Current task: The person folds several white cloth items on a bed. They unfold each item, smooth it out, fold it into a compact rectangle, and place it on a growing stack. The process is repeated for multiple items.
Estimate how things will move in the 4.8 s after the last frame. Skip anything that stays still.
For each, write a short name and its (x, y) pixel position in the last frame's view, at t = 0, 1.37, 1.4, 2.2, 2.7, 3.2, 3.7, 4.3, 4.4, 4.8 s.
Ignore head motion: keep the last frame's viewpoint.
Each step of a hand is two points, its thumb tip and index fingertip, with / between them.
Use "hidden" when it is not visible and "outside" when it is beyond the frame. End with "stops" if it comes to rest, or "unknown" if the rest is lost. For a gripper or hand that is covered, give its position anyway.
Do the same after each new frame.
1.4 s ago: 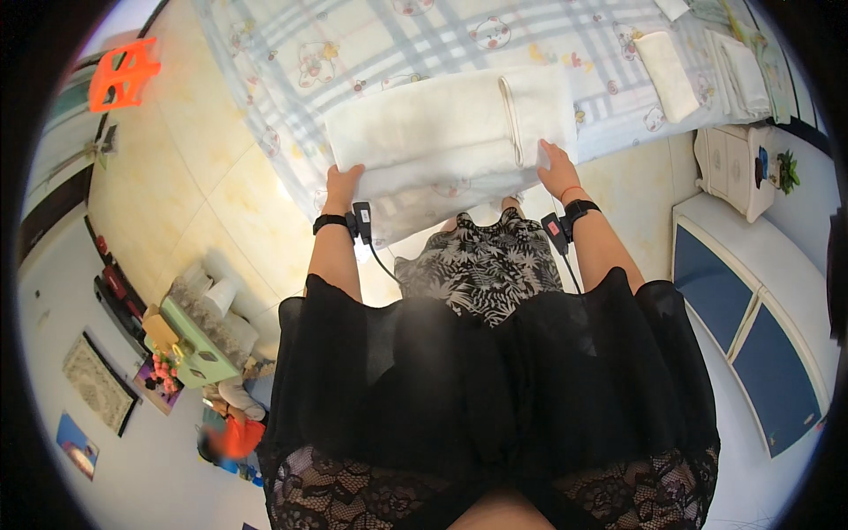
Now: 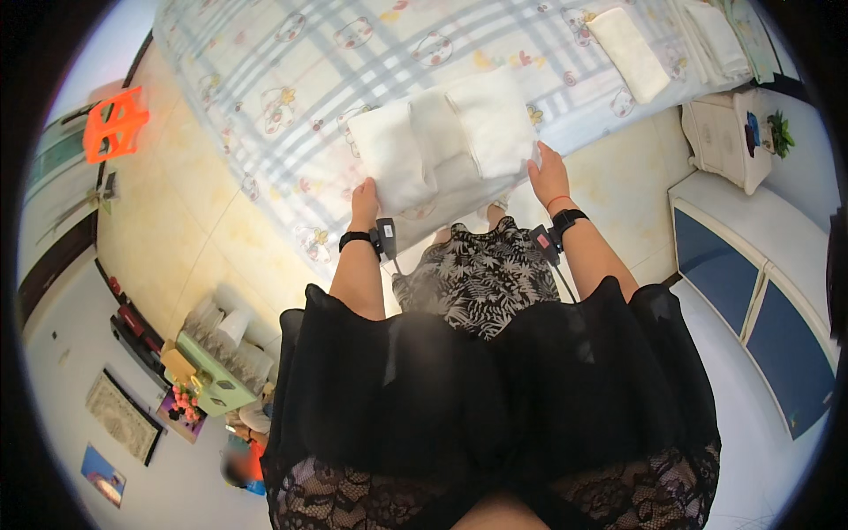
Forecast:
thick white towel: (444, 136) (498, 116) (500, 120) (504, 245) (537, 234) (617, 214) (693, 223) (706, 181) (710, 168) (713, 143)
left hand: (368, 179)/(377, 185) (515, 217)/(499, 147) (520, 225)/(509, 152) (501, 219)/(467, 143) (478, 233)/(470, 175) (562, 242)/(533, 177) (674, 267)/(662, 207) (697, 203)/(688, 152) (705, 183)/(693, 135) (708, 139)/(695, 106)
right hand: (529, 161)/(535, 144) (527, 151)/(514, 127) (534, 157)/(515, 130) (548, 285)/(556, 207) (608, 237)/(583, 209) (657, 246)/(633, 208) (704, 245)/(689, 216) (722, 209)/(703, 182) (727, 202)/(708, 176) (726, 181)/(705, 163)

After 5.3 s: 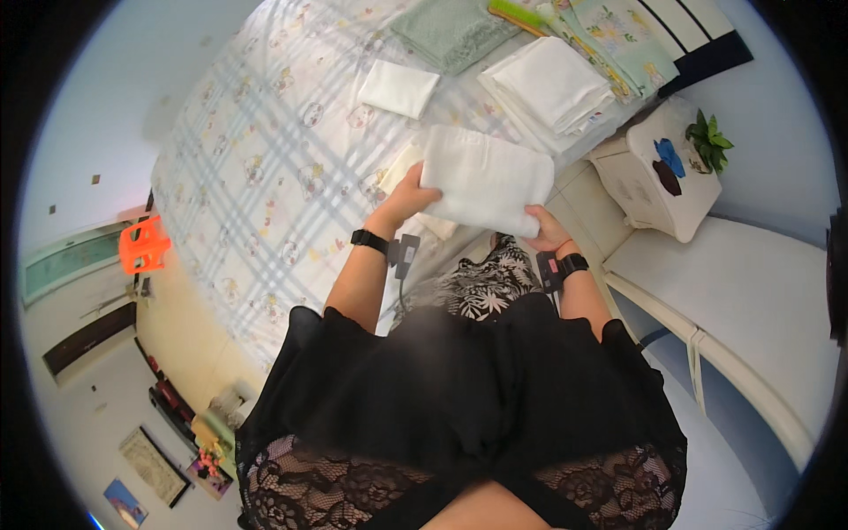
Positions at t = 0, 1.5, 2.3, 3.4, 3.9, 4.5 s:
thick white towel: (486, 180) (487, 150) hidden hidden hidden hidden
cream folded cloth: (405, 172) (425, 187) (491, 151) (496, 161) stops
left hand: (440, 193)/(437, 164) (437, 193)/(436, 190) (464, 141)/(455, 138) (461, 151)/(455, 158) (467, 167)/(465, 155) (467, 163)/(462, 154)
right hand: (527, 207)/(514, 198) (458, 218)/(457, 179) (526, 170)/(530, 152) (544, 171)/(540, 158) (511, 202)/(500, 181) (513, 206)/(500, 194)

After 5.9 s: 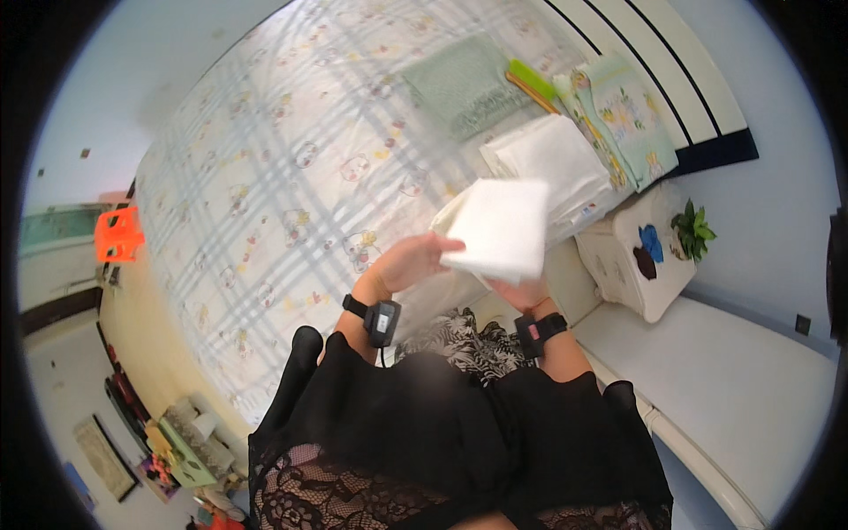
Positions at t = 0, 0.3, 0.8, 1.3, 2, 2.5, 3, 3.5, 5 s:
small white folded cloth: (498, 229) (508, 260) (512, 299) (513, 286) (498, 237) stops
large white cloth with tag: (556, 159) (556, 159) (556, 159) (556, 159) (556, 159) (556, 159) (549, 167) (548, 167) (516, 399)
left hand: (431, 230)/(457, 240) (451, 274)/(450, 269) (469, 279)/(465, 242) (471, 297)/(473, 281) (487, 264)/(485, 242) (490, 253)/(479, 249) (488, 253)/(479, 254) (498, 256)/(489, 256) (462, 372)/(471, 355)
right hand: (536, 240)/(498, 237) (584, 238)/(530, 223) (562, 293)/(542, 284) (543, 295)/(534, 284) (526, 285)/(526, 285) (564, 238)/(562, 242) (577, 177)/(586, 172) (561, 179)/(565, 171) (552, 399)/(546, 375)

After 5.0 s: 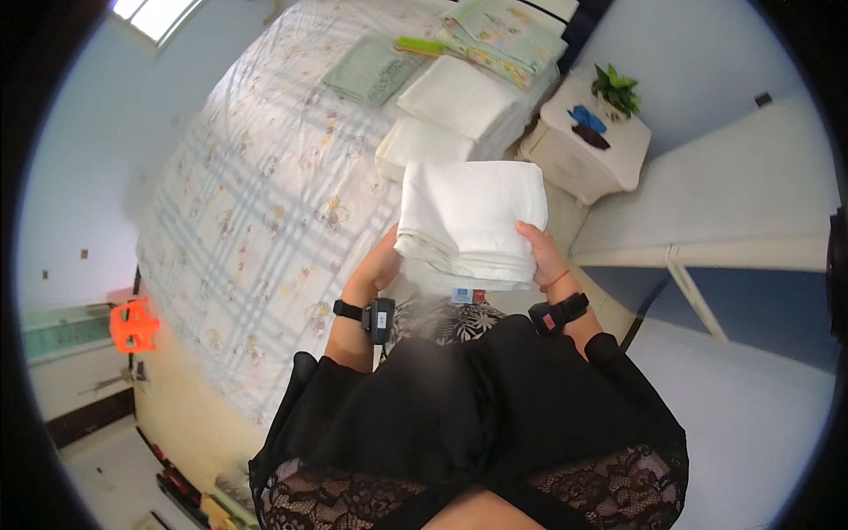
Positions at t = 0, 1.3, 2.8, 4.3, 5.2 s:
large white cloth with tag: (470, 223) (303, 323) (319, 299) (285, 297) (307, 306)
left hand: (413, 227)/(425, 223) (273, 329)/(269, 321) (309, 354)/(299, 362) (251, 356)/(247, 356) (268, 335)/(267, 330)
right hand: (520, 226)/(510, 218) (321, 365)/(328, 365) (378, 270)/(372, 250) (344, 266)/(350, 250) (332, 349)/(346, 336)

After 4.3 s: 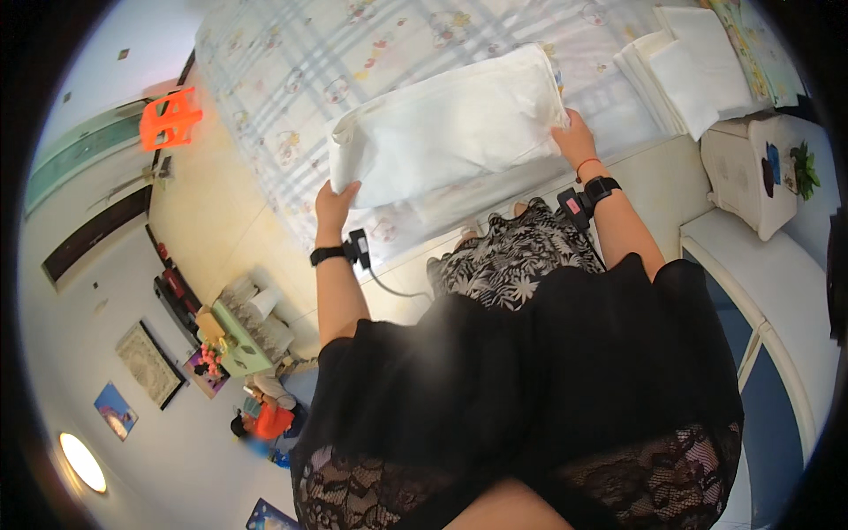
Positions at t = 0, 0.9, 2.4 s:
large white cloth with tag: (448, 129) (450, 141) (438, 177)
left hand: (357, 185)/(347, 182) (375, 157)/(370, 148) (342, 99)/(360, 97)
right hand: (548, 131)/(556, 115) (477, 212)/(493, 200) (517, 233)/(518, 233)

